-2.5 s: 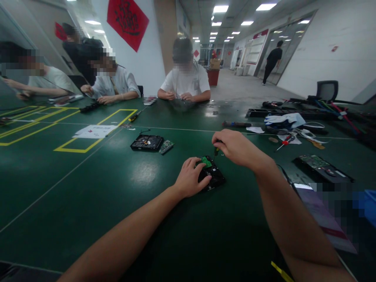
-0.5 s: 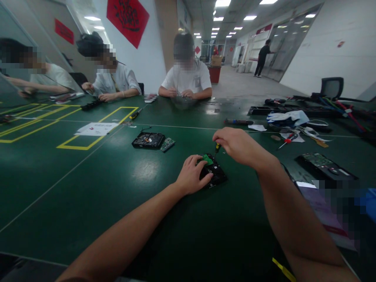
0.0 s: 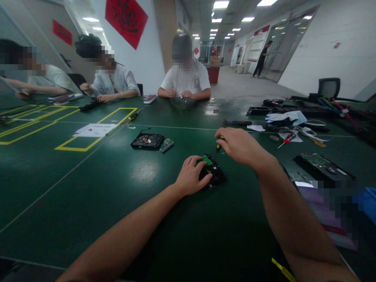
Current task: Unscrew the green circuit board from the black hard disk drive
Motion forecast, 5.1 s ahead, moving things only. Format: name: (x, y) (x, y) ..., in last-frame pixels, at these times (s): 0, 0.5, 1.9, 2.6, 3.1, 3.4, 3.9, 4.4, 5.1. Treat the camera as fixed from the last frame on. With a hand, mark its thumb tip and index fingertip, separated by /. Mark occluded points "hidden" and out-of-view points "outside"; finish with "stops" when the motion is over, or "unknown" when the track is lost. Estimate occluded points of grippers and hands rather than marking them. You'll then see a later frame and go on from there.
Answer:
yellow and black screwdriver: (218, 146) (217, 147) (218, 149) (218, 150) (214, 152) (212, 152) (211, 154) (211, 153) (213, 151)
right hand: (226, 142)/(224, 141) (228, 143)/(222, 142) (226, 145)/(219, 143) (224, 145)/(222, 146) (217, 148)/(219, 149) (215, 149)/(216, 149) (214, 150)/(216, 150) (215, 149)/(216, 149) (216, 146)/(217, 147)

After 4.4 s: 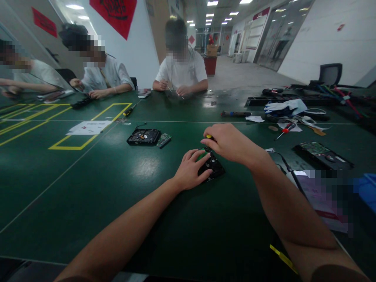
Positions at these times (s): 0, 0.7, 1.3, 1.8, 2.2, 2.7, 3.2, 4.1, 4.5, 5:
yellow and black screwdriver: (208, 146) (210, 144) (215, 143) stops
right hand: (212, 141)/(213, 141) (213, 139)/(214, 140) (222, 138)/(219, 140) (223, 137)/(222, 135) (220, 139)/(218, 136) (220, 135)/(220, 135) (222, 135)/(218, 134) (226, 136)/(218, 135) stops

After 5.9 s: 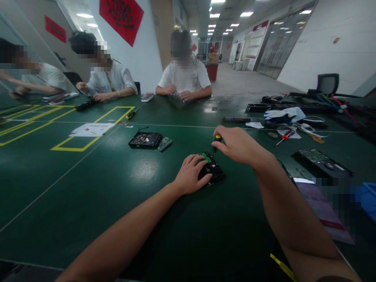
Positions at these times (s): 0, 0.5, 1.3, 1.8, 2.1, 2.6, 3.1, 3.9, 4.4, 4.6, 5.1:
yellow and black screwdriver: (215, 146) (216, 146) (215, 147) (217, 144) (215, 146) (214, 147) (215, 146) (217, 147) (217, 146) (217, 146) (223, 131)
right hand: (223, 144)/(222, 139) (223, 139)/(219, 142) (223, 143)/(222, 145) (226, 142)/(222, 137) (223, 144)/(217, 141) (226, 143)/(217, 142) (225, 143)/(219, 142) (228, 144)/(223, 144) (230, 144)/(223, 143) (229, 144)/(222, 143) (232, 132)/(228, 126)

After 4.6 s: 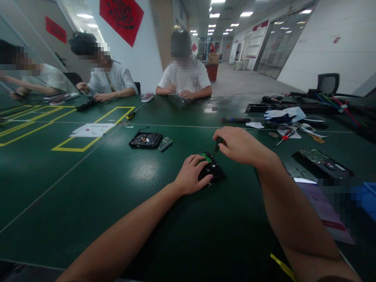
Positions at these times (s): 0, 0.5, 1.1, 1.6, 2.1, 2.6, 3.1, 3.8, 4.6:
yellow and black screwdriver: (217, 146) (223, 131) (236, 127) (244, 151) (248, 157) (244, 161) (238, 167) (235, 176) (237, 177)
black hard disk drive with green circuit board: (209, 169) (210, 169) (209, 169) (201, 160) (201, 160) (198, 170) (200, 172) (208, 171) (207, 170)
left hand: (220, 177)/(218, 163) (222, 183)/(218, 163) (218, 190)/(215, 159) (208, 173)/(200, 149) (213, 172)/(205, 152) (198, 184)/(203, 159) (204, 189)/(208, 161) (215, 185)/(217, 160) (214, 184)/(216, 164)
right hand: (229, 145)/(222, 143) (232, 132)/(227, 126) (244, 116)/(244, 113) (241, 140)/(241, 143) (240, 150)/(238, 147) (237, 147)/(238, 145) (232, 157)/(233, 155) (230, 163)/(231, 161) (230, 166)/(231, 165)

